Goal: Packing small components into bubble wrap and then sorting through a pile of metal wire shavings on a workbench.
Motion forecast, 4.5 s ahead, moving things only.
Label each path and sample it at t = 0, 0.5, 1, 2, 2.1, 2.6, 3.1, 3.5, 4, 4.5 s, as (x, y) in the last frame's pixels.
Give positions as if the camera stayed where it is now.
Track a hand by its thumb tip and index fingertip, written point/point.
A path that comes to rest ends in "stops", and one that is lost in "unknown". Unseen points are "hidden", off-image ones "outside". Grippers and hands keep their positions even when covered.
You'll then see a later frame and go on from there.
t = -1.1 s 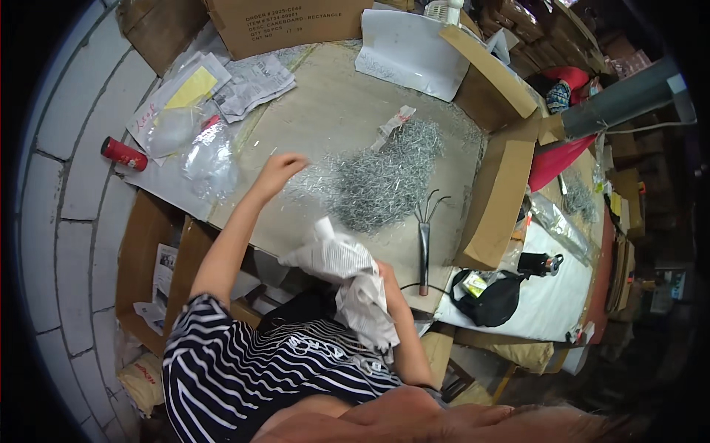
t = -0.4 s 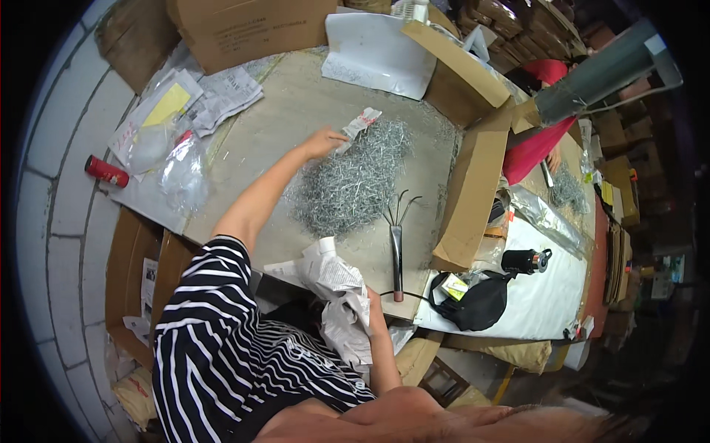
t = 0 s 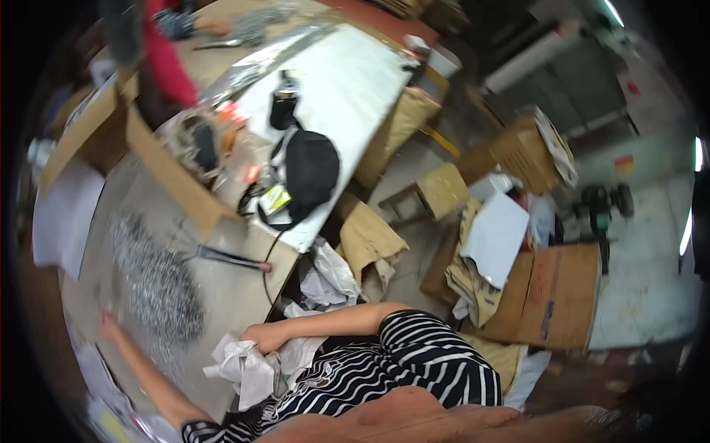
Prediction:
crumpled newspaper wad: (255, 363) (223, 354) (269, 425) outside outside hidden hidden hidden hidden hidden
small paper scrap with red print: (105, 306) (180, 386) hidden hidden hidden hidden hidden hidden hidden hidden
folded newspaper sheet: (98, 374) (98, 374) (98, 374) (98, 374) (98, 374) (98, 374) (98, 374) (98, 374) (98, 374) (83, 374)
left hand: (102, 327)/(101, 324) (181, 404)/(162, 397) (268, 422)/(240, 418) outside outside outside outside outside outside (99, 397)/(93, 394)
right hand: (256, 362)/(247, 358) (228, 344)/(218, 329) (242, 424)/(228, 417) outside outside (311, 442)/(306, 441) outside outside (226, 392)/(212, 398) (244, 272)/(226, 262)

